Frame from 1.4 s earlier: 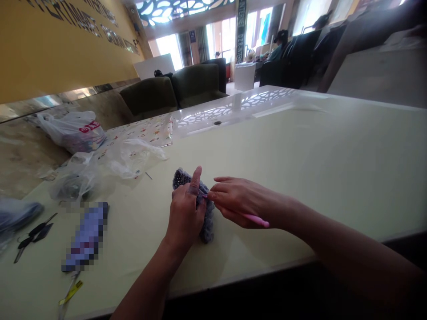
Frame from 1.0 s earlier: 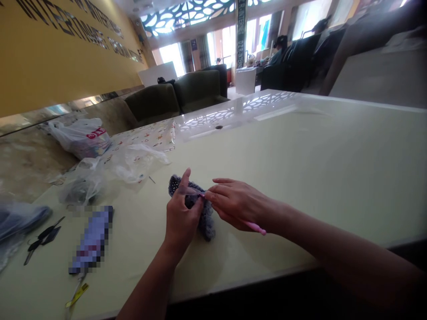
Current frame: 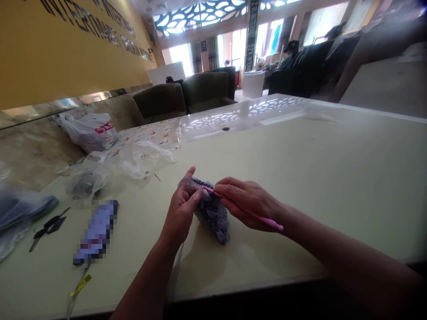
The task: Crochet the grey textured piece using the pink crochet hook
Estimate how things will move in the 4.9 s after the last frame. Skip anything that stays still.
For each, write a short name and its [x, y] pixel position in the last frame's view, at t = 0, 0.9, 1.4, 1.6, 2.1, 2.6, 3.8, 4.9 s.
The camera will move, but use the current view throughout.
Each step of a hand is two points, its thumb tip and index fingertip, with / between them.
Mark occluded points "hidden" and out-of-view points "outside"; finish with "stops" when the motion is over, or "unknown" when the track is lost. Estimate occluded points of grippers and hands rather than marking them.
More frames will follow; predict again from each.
pink crochet hook: [243, 208] [245, 216] [252, 215] [250, 219] [229, 224] [236, 214] [243, 193] [240, 212]
grey textured crochet piece: [213, 213] [212, 225] [211, 220] [211, 219] [210, 209] [222, 235] [226, 222] [208, 227]
left hand: [204, 188]/[193, 168] [217, 212]/[209, 174] [211, 205]/[206, 171] [211, 204]/[205, 169] [215, 197]/[203, 177] [218, 206]/[213, 178] [206, 186]/[218, 183] [205, 194]/[204, 172]
right hand: [223, 201]/[212, 195] [223, 217]/[212, 213] [231, 211]/[219, 215] [229, 211]/[224, 214] [217, 202]/[217, 208] [219, 210]/[216, 203] [222, 191]/[222, 192] [220, 202]/[218, 203]

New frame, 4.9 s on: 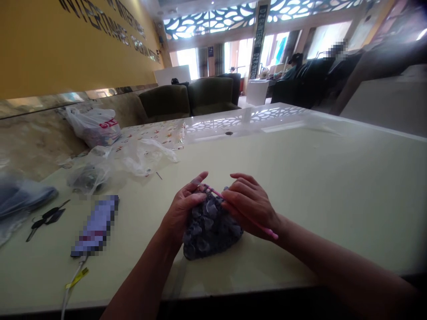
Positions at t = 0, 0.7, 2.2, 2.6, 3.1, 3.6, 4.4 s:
pink crochet hook: [242, 213] [241, 209] [246, 199] [252, 198] [242, 213] [240, 223] [240, 200]
grey textured crochet piece: [210, 227] [223, 229] [214, 224] [209, 217] [206, 206] [222, 233] [222, 218]
left hand: [208, 194]/[208, 173] [224, 205]/[223, 183] [215, 199]/[209, 171] [213, 206]/[214, 201] [210, 198]/[213, 182] [217, 206]/[217, 181] [217, 201]/[215, 181]
right hand: [224, 202]/[221, 203] [221, 203]/[220, 201] [227, 198]/[222, 200] [232, 200]/[224, 205] [224, 204]/[222, 210] [221, 209]/[225, 217] [224, 199]/[222, 201]

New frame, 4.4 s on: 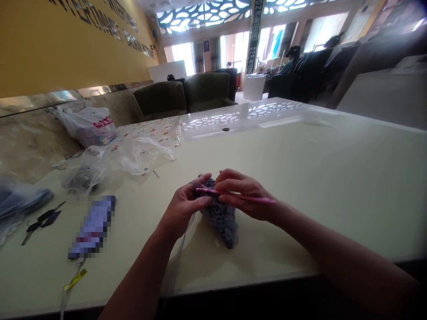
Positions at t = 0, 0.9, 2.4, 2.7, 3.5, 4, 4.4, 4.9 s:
pink crochet hook: [236, 196] [244, 190] [244, 194] [236, 203] [242, 196] [246, 203] [250, 203] [245, 211]
grey textured crochet piece: [219, 214] [222, 214] [207, 228] [223, 228] [228, 229] [213, 226] [212, 219] [215, 228]
left hand: [214, 198]/[212, 177] [198, 181]/[196, 166] [209, 202]/[212, 175] [224, 201]/[222, 177] [212, 196]/[216, 174] [218, 210]/[219, 194] [213, 207]/[213, 198] [217, 211]/[210, 175]
right hand: [221, 195]/[219, 198] [224, 186]/[226, 189] [227, 196]/[226, 199] [220, 194]/[221, 197] [223, 194]/[217, 189] [226, 208]/[217, 209] [226, 203]/[217, 207] [223, 203]/[214, 203]

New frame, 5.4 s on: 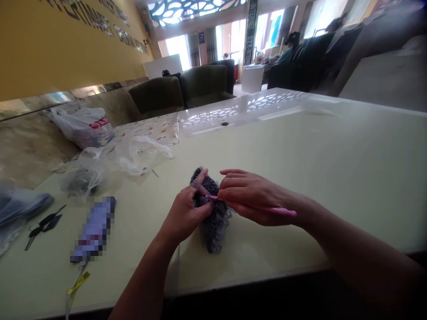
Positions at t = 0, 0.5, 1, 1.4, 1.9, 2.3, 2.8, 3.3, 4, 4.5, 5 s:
pink crochet hook: [253, 206] [253, 208] [247, 212] [240, 216] [226, 219] [235, 221] [228, 213] [235, 209] [243, 206] [244, 207] [237, 196]
grey textured crochet piece: [213, 216] [212, 215] [206, 203] [205, 201] [198, 193] [204, 189] [204, 190] [212, 204] [211, 214] [211, 215] [221, 215]
left hand: [210, 205]/[209, 202] [209, 203]/[208, 199] [207, 196]/[203, 171] [205, 195]/[204, 167] [208, 194]/[204, 181] [214, 199]/[206, 170] [215, 195]/[204, 170] [212, 193]/[198, 165] [205, 198]/[206, 174] [208, 200]/[210, 175] [213, 199]/[215, 178]
right hand: [228, 203]/[225, 212] [230, 206]/[228, 215] [223, 204]/[223, 209] [220, 203]/[224, 209] [215, 197]/[216, 203] [216, 204]/[218, 210] [218, 199]/[220, 206] [219, 196]/[223, 205] [223, 201]/[226, 205] [227, 196]/[229, 205] [219, 196]/[221, 199]

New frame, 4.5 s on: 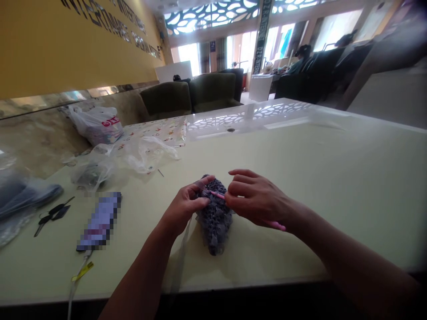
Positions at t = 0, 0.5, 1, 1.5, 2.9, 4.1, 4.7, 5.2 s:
pink crochet hook: [247, 210] [241, 199] [251, 187] [239, 205] [252, 202] [237, 203] [230, 201] [233, 195]
grey textured crochet piece: [214, 216] [224, 216] [230, 216] [221, 220] [210, 226] [217, 218] [210, 216] [215, 215]
left hand: [212, 201]/[215, 178] [217, 200]/[220, 180] [201, 180]/[203, 170] [221, 199]/[205, 166] [210, 200]/[207, 166] [216, 191]/[189, 163] [192, 177]/[174, 159] [176, 171]/[163, 157]
right hand: [231, 198]/[232, 208] [224, 198]/[225, 200] [232, 185]/[235, 190] [219, 202]/[225, 206] [228, 199]/[234, 206] [220, 194]/[218, 194] [213, 194]/[213, 198] [217, 192]/[217, 196]

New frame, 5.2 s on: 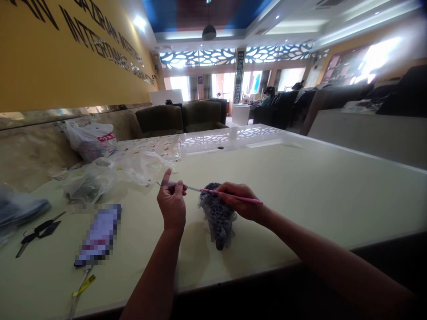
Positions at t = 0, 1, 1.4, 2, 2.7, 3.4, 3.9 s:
pink crochet hook: [232, 196] [239, 197] [244, 195] [245, 192] [245, 192] [243, 195] [239, 200]
grey textured crochet piece: [218, 214] [228, 216] [233, 218] [233, 215] stops
left hand: [183, 179]/[170, 168] [212, 191]/[196, 169] [217, 196]/[209, 174] [214, 193]/[210, 177] [215, 194]/[210, 179] [184, 180]/[176, 167] [174, 189]/[168, 175]
right hand: [219, 194]/[218, 199] [226, 195]/[222, 199] [229, 194]/[226, 203] [231, 190]/[226, 198] [233, 191]/[225, 196] [229, 190]/[221, 192] [227, 194]/[217, 190]

